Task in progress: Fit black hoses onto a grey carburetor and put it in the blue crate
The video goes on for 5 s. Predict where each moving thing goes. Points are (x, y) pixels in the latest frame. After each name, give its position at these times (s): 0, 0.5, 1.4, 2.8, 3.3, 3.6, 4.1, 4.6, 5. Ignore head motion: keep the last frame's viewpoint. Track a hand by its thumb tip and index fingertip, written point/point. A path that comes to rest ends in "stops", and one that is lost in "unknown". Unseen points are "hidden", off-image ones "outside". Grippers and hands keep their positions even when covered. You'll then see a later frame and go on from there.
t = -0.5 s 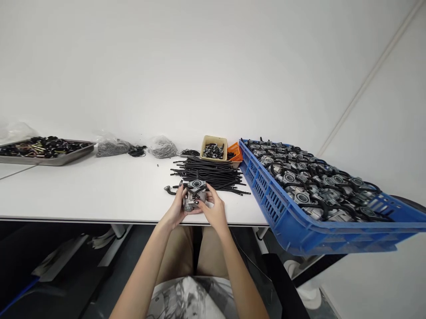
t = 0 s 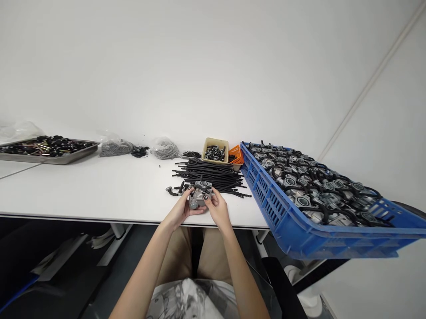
grey carburetor with black hoses: (200, 195) (196, 197) (204, 211) (201, 198) outside (375, 199) (367, 203) (361, 195) (363, 203)
left hand: (193, 190)/(198, 190) (194, 191)/(195, 185) (203, 208)/(207, 191) (188, 187)/(185, 179) (189, 187)/(195, 184) (193, 189)/(199, 188) (196, 193)/(200, 191) unknown
right hand: (204, 197)/(208, 186) (198, 209)/(204, 186) (214, 194)/(211, 190) (198, 206)/(208, 188) outside (406, 206)/(365, 184) (390, 207)/(353, 189) (373, 201)/(348, 180) (388, 210)/(348, 192)

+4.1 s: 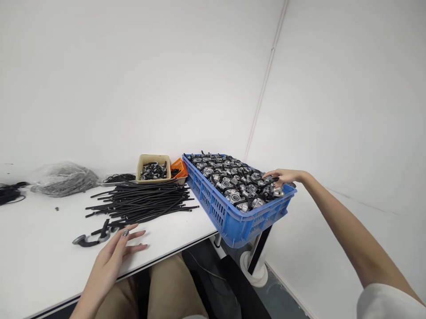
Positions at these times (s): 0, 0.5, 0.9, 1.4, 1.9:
right hand: (277, 186)/(262, 179) (271, 184)/(258, 174) (277, 188)/(260, 182) (271, 192)/(260, 181) (268, 194)/(258, 183)

